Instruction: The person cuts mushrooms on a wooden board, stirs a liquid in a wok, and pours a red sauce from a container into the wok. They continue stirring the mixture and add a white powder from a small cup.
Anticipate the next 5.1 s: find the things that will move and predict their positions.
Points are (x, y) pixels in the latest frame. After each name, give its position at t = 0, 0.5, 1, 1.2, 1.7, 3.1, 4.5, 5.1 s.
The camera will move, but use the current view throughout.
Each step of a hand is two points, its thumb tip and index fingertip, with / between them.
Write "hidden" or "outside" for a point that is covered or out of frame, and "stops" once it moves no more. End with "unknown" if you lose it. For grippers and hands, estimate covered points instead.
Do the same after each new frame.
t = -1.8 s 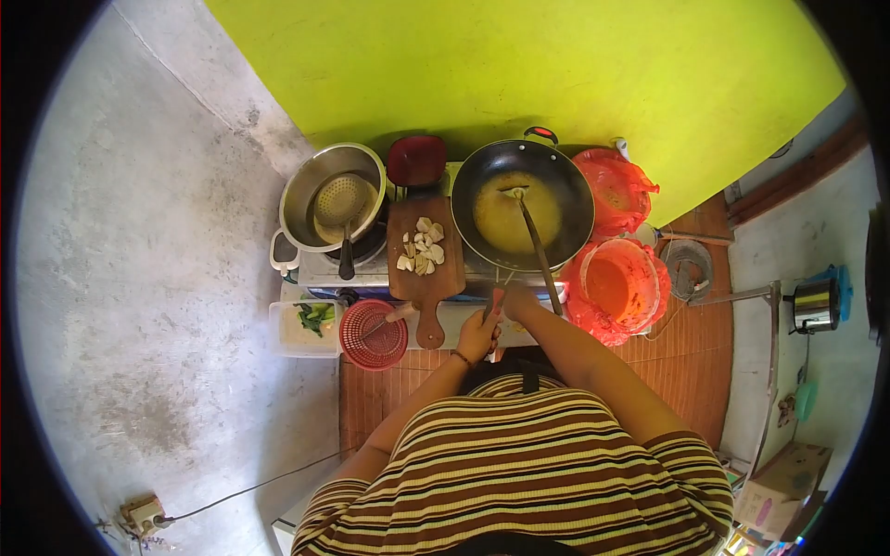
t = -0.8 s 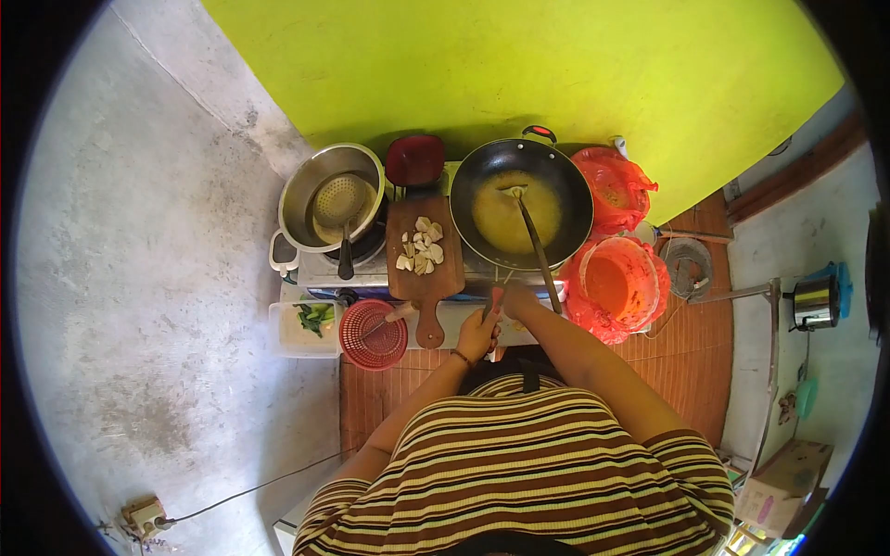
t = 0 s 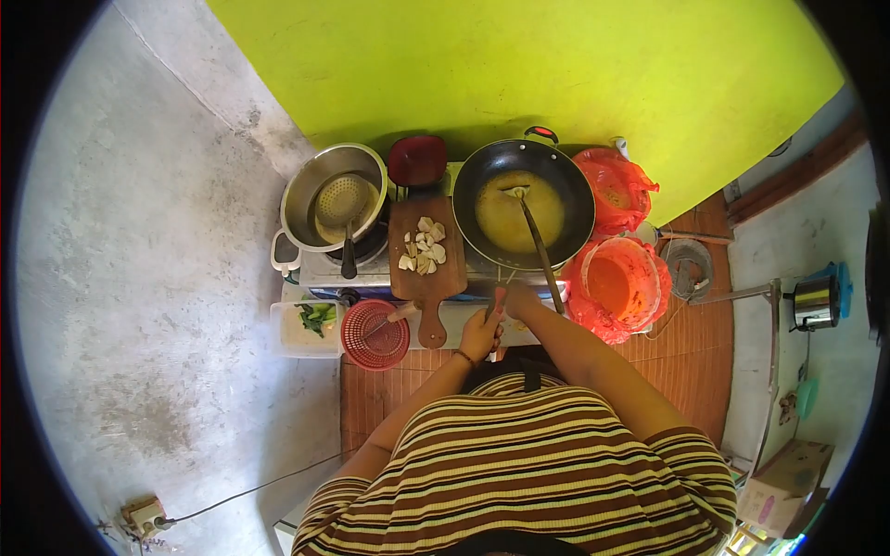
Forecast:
metal spatula with wooden handle: (537, 240) (537, 240) (537, 240) (537, 240) (537, 240) (537, 240) (537, 237) (567, 207)
right hand: (504, 305)/(509, 301) (505, 303)/(510, 299) (505, 303)/(509, 301) (506, 302)/(511, 299) (505, 304)/(509, 300) (504, 300)/(507, 298) (551, 289)/(557, 273) (588, 259)/(587, 239)

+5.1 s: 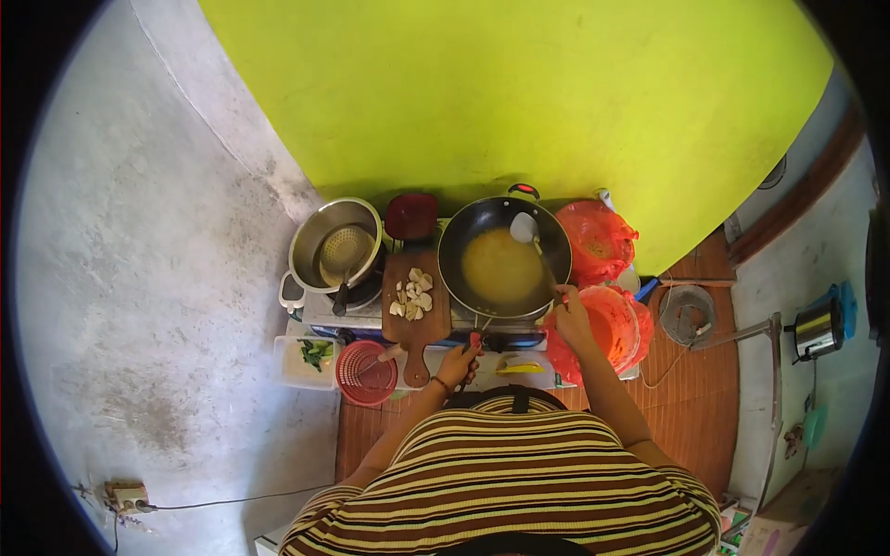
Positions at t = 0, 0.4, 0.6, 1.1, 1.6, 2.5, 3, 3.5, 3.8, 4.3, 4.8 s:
metal spatula with wooden handle: (542, 259) (535, 259) (522, 276) (549, 264) (521, 302) (523, 302) (536, 256) (515, 273) (504, 278) (560, 263) (527, 289)
right hand: (560, 307)/(560, 288) (552, 295)/(550, 281) (547, 297)/(540, 286) (577, 305)/(572, 286) (556, 327)/(546, 313) (553, 316)/(544, 309) (564, 294)/(560, 277) (541, 294)/(536, 282) (542, 303)/(535, 290) (584, 300)/(581, 281) (563, 317)/(556, 304)

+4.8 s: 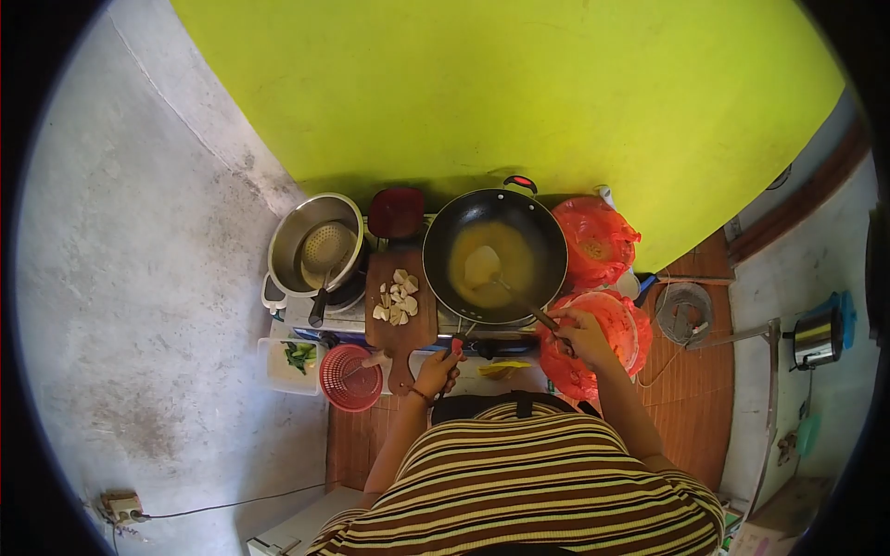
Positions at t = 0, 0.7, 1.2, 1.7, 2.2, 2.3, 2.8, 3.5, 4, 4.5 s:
metal spatula with wooden handle: (519, 297) (533, 300) (521, 268) (512, 257) (509, 281) (517, 275) (562, 288) (576, 288) (578, 300) (630, 343)
left hand: (458, 352)/(463, 361) (458, 351)/(463, 360) (457, 351)/(464, 360) (457, 351)/(464, 361) (457, 350)/(463, 359) (457, 351)/(463, 360) (458, 352)/(463, 360) (461, 347)/(445, 336) (484, 342)/(473, 327) (527, 347)/(527, 332)
right hand: (557, 331)/(550, 316) (562, 326)/(557, 314) (555, 306)/(552, 289) (541, 291)/(538, 279) (550, 316)/(544, 303) (559, 320)/(554, 304) (590, 335)/(589, 317) (604, 351)/(604, 338) (608, 356)/(609, 341) (670, 395)/(670, 377)

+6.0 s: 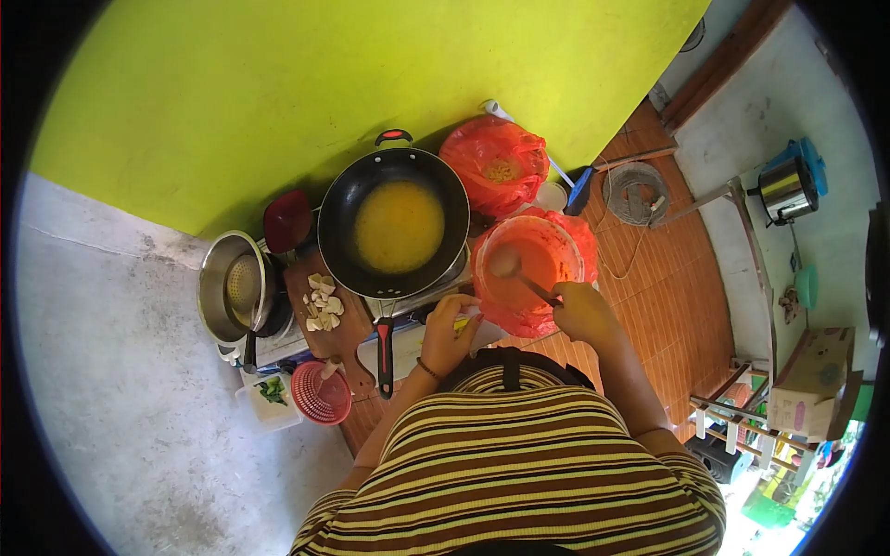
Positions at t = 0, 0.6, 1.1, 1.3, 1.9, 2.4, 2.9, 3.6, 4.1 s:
metal spatula with wooden handle: (531, 285) (534, 288) (550, 293) (545, 287) (428, 266) (425, 247) (432, 222) (414, 235) (401, 244)
left hand: (478, 320)/(476, 302) (477, 323)/(473, 308) (471, 322)/(466, 306) (454, 319)/(447, 304) (379, 340)/(365, 333) (390, 342)/(395, 348) (386, 339)/(397, 343) stops
right hand: (561, 309)/(555, 300) (567, 315)/(559, 308) (595, 320)/(586, 309) (616, 328)/(602, 312) (474, 285)/(465, 277) (471, 270)/(462, 258) (479, 255)/(468, 238) (466, 269)/(456, 250) (442, 263)/(435, 251)

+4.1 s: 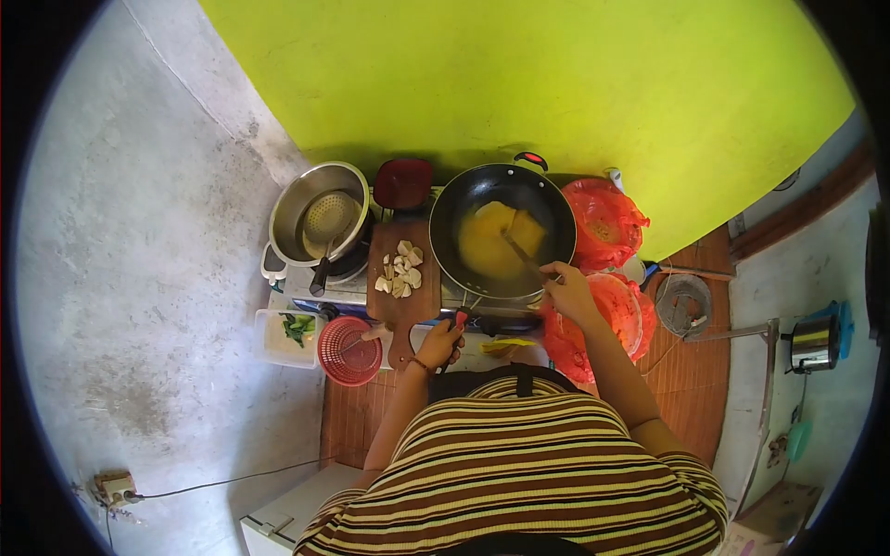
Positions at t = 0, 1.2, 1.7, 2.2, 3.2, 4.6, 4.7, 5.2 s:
metal spatula with wooden handle: (517, 250) (521, 285) (541, 242) (510, 264) (553, 269) (525, 266) stops
left hand: (460, 327)/(462, 331) (463, 324)/(462, 331) (462, 324)/(463, 329) (463, 323)/(462, 329) (462, 326)/(462, 329) (503, 323)/(503, 294) (519, 326)/(522, 298) (555, 324)/(560, 296)
right hand: (545, 282)/(542, 269) (557, 311)/(550, 301) (569, 288)/(566, 273) (542, 296)/(538, 284) (577, 317)/(574, 299) (546, 335)/(540, 309) (549, 338)/(544, 312) (571, 329)/(569, 307)

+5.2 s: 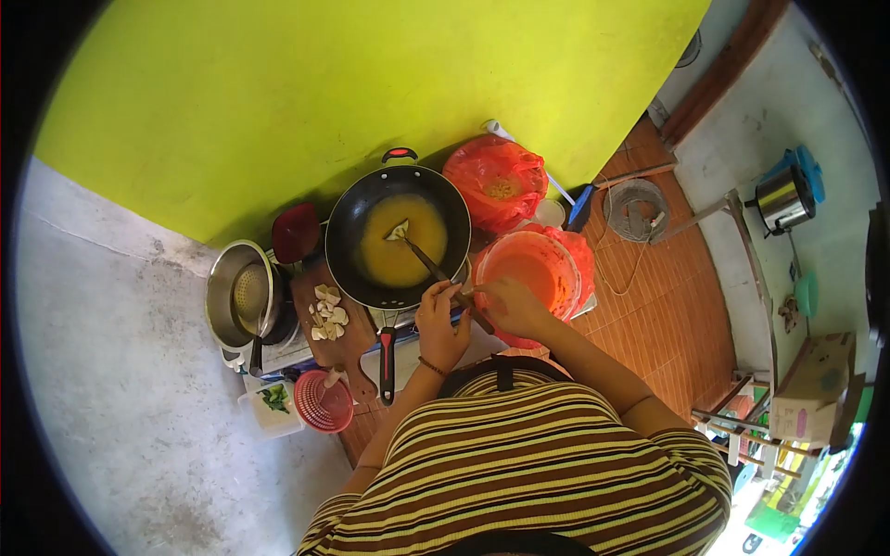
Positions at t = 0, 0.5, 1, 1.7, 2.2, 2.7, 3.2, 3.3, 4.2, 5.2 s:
clear plastic cup: (549, 214) (548, 210) (544, 208) (540, 186) (441, 225) (419, 248) (427, 254) (428, 254) (453, 223) (551, 205)
left hand: (467, 313)/(458, 286) (485, 288)/(484, 262) (529, 235)/(533, 212) (521, 225)/(509, 189) (455, 260)/(437, 247) (435, 301)/(417, 287) (441, 312)/(424, 297) (442, 313)/(426, 298) (450, 292)/(436, 272) (531, 238)/(527, 205)
right hand: (490, 309)/(479, 288) (543, 217)/(553, 201) (532, 220)/(554, 195) (535, 191)/(562, 147) (438, 247)/(444, 193) (426, 272)/(408, 224) (438, 277)/(419, 232) (440, 278)/(420, 232) (449, 248)/(451, 189) (542, 215)/(565, 191)

